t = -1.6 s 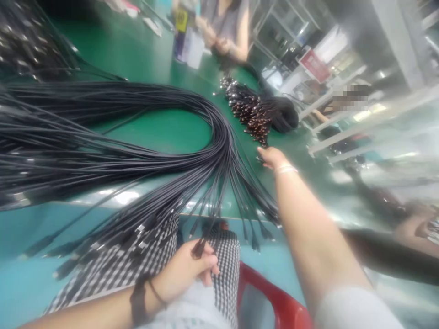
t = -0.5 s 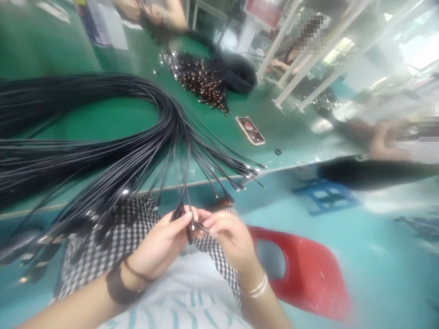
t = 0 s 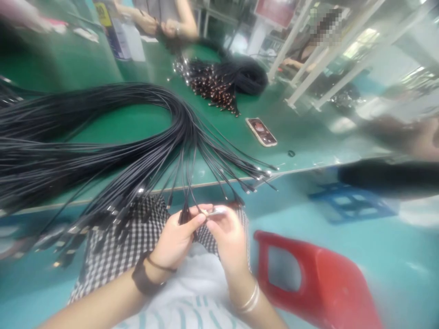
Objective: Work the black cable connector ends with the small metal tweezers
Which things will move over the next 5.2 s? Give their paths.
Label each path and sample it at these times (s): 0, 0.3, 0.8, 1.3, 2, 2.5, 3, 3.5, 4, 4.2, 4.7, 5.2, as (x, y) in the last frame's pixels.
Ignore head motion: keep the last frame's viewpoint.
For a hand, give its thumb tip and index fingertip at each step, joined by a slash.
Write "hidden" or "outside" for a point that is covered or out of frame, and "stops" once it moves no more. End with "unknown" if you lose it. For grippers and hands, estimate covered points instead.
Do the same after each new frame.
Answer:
small metal tweezers: (215, 213) (212, 207) (208, 201) (207, 199) (206, 201) (212, 201) (208, 202) (208, 203) (210, 201) (204, 203) (265, 173) (201, 205)
small bunch of black cables: (186, 207) (186, 208) (179, 208) (177, 210) (178, 209) (181, 208) (181, 210) (182, 211) (183, 211) (184, 210) (192, 213) (193, 208)
black cable with connector: (200, 209) (200, 210) (192, 208) (194, 211) (195, 210) (197, 211) (195, 211) (197, 212) (197, 212) (196, 204) (252, 173) hidden
left hand: (206, 213)/(207, 208) (205, 214)/(207, 205) (198, 212)/(202, 207) (197, 216)/(197, 220) (198, 215)/(199, 225) (201, 216)/(199, 223) (200, 218)/(192, 224) (200, 219)/(192, 224) (201, 218)/(193, 224) (201, 219)/(195, 219) (204, 233)/(210, 230) (202, 221)/(206, 220)
right hand: (207, 218)/(215, 208) (207, 209)/(208, 207) (202, 205)/(208, 195) (204, 206)/(210, 196) (205, 205)/(211, 197) (209, 205)/(216, 198) (203, 208)/(211, 200) (203, 207)/(209, 200) (210, 200)/(214, 199) (203, 209)/(205, 201) (257, 177)/(265, 172) (200, 211)/(203, 201)

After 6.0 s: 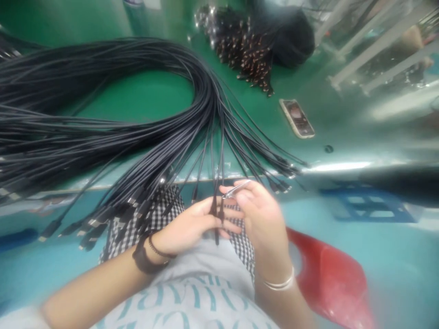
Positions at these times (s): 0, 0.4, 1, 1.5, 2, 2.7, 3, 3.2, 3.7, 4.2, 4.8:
small metal tweezers: (235, 190) (239, 188) (248, 201) (247, 201) (250, 202) (249, 205) (247, 206) (245, 204) (244, 200) (257, 204) (253, 216)
small bunch of black cables: (215, 201) (212, 205) (204, 198) (205, 199) (210, 204) (210, 204) (210, 204) (211, 204) (211, 205) (211, 203) (213, 201)
black cable with connector: (222, 205) (226, 205) (226, 203) (227, 203) (229, 206) stops
left hand: (228, 220)/(237, 202) (232, 214)/(231, 217) (234, 212)/(222, 208) (234, 212)/(219, 208) (235, 213)/(226, 216) (232, 212)/(229, 219) (232, 213)/(229, 218) (233, 214)/(231, 218) (233, 213)/(231, 217) (230, 212)/(234, 216) (230, 211)/(230, 213)
right hand: (236, 193)/(237, 186) (239, 188)/(240, 183) (240, 208)/(252, 198) (239, 208)/(250, 200) (246, 208)/(254, 198) (241, 214)/(249, 203) (240, 210)/(248, 202) (242, 206)/(245, 199) (251, 198)/(243, 197) (251, 208)/(259, 198) (243, 229)/(256, 209)

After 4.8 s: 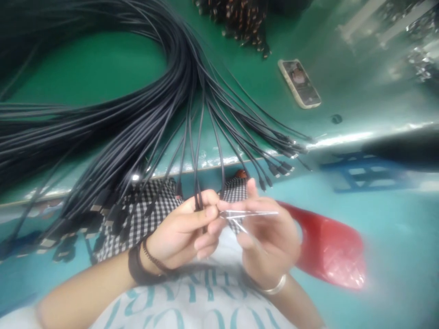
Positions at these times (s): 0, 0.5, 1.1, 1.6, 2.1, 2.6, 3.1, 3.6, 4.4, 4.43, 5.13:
small metal tweezers: (246, 215) (252, 208) (253, 187) (239, 194) (236, 194) (238, 191) (322, 160) (223, 191) (242, 186) (244, 185) (237, 174)
black cable with connector: (220, 205) (223, 205) (216, 197) (215, 200) (216, 199) (217, 199) (295, 159) hidden hidden hidden hidden
black cable with connector: hidden hidden hidden hidden hidden hidden hidden (209, 228) (226, 197) (226, 198) (219, 220)
left hand: (219, 208)/(219, 211) (219, 207)/(228, 209) (223, 205)/(213, 211) (221, 206)/(223, 209) (222, 206)/(222, 211) (221, 206)/(222, 211) (214, 216)/(228, 205) (205, 201)/(218, 212) (196, 181)/(219, 186) (195, 181)/(220, 185) (193, 176)/(212, 178)
right hand: (235, 231)/(249, 207) (248, 231)/(261, 198) (245, 198)/(254, 183) (233, 200)/(240, 193) (229, 201)/(238, 192) (233, 198)/(237, 190) (299, 170)/(311, 159) (217, 200)/(220, 188) (241, 191)/(245, 180) (242, 192)/(247, 181) (230, 176)/(229, 175)

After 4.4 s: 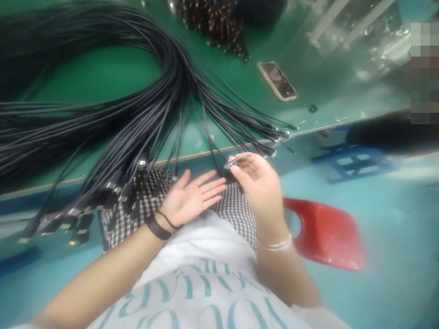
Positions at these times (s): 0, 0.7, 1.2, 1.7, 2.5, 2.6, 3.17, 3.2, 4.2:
small metal tweezers: (236, 162) (232, 162) (250, 162) (247, 174) (245, 175) (240, 174) (239, 180) (240, 180) (237, 183)
black cable with connector: (222, 176) (217, 195) (217, 195) (217, 195) (211, 195) (210, 199) (219, 190) stops
left hand: (194, 169)/(217, 172) (192, 168)/(209, 168) (209, 215)/(216, 209) (194, 188)/(197, 189) (217, 206)/(218, 203) (216, 207)/(217, 206) (216, 201)/(224, 215) (216, 200)/(224, 214) (226, 203)/(209, 213)
right hand: (235, 168)/(238, 158) (226, 164)/(224, 164) (252, 161)/(252, 161) (250, 172)/(247, 170) (251, 177)/(246, 170) (238, 182)/(240, 172) (233, 185)/(238, 180) (233, 186)/(238, 181) (231, 189)/(239, 183)

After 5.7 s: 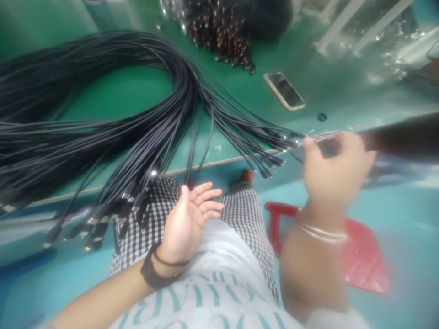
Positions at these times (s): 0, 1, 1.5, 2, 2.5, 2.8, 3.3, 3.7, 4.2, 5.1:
small metal tweezers: (321, 139) (248, 174) (242, 173) (245, 170) (238, 176) (235, 176) (237, 174) (263, 154) (228, 168) (219, 159)
black cable with connector: (191, 186) (227, 183) (224, 178) (223, 176) (216, 179) (216, 178) (216, 182) (255, 154) hidden hidden
black cable with connector: hidden (183, 210) (183, 210) (183, 210) (183, 210) (183, 210) (183, 210) (183, 210) (197, 171) (202, 170)
left hand: (187, 184)/(211, 186) (224, 195)/(221, 186) (223, 192)/(221, 184) (225, 191)/(224, 186) (221, 190)/(207, 194) (222, 189)/(209, 191) (223, 192)/(209, 195) (216, 198)/(213, 213) (203, 174)/(206, 176) (213, 173)/(212, 177)
right hand: (296, 144)/(304, 143) (243, 179)/(246, 173) (235, 176)/(240, 172) (239, 171)/(243, 171) (228, 181)/(237, 176) (222, 184)/(232, 175) (229, 176)/(235, 174) (261, 160)/(266, 154) (220, 172)/(225, 167) (212, 161)/(218, 161)

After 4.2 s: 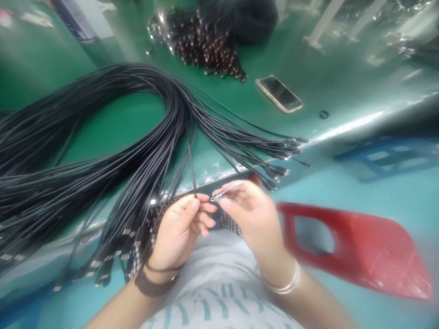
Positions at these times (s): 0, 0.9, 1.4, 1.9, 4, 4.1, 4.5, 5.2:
small metal tweezers: (226, 192) (216, 183) (220, 181) (218, 182) (313, 137) (233, 179) (166, 208) (177, 172)
black cable with connector: (196, 196) (201, 194) (201, 196) (201, 199) (287, 144) hidden hidden hidden
left hand: (202, 198)/(207, 198) (213, 196)/(212, 199) (216, 197)/(208, 201) (208, 198)/(209, 204) unknown
right hand: (219, 197)/(224, 190) (209, 186)/(215, 185) (215, 181)/(220, 180) (211, 182)/(215, 182) (298, 140)/(298, 135) (228, 178)/(230, 175) (160, 219)/(163, 204) (180, 173)/(182, 167)

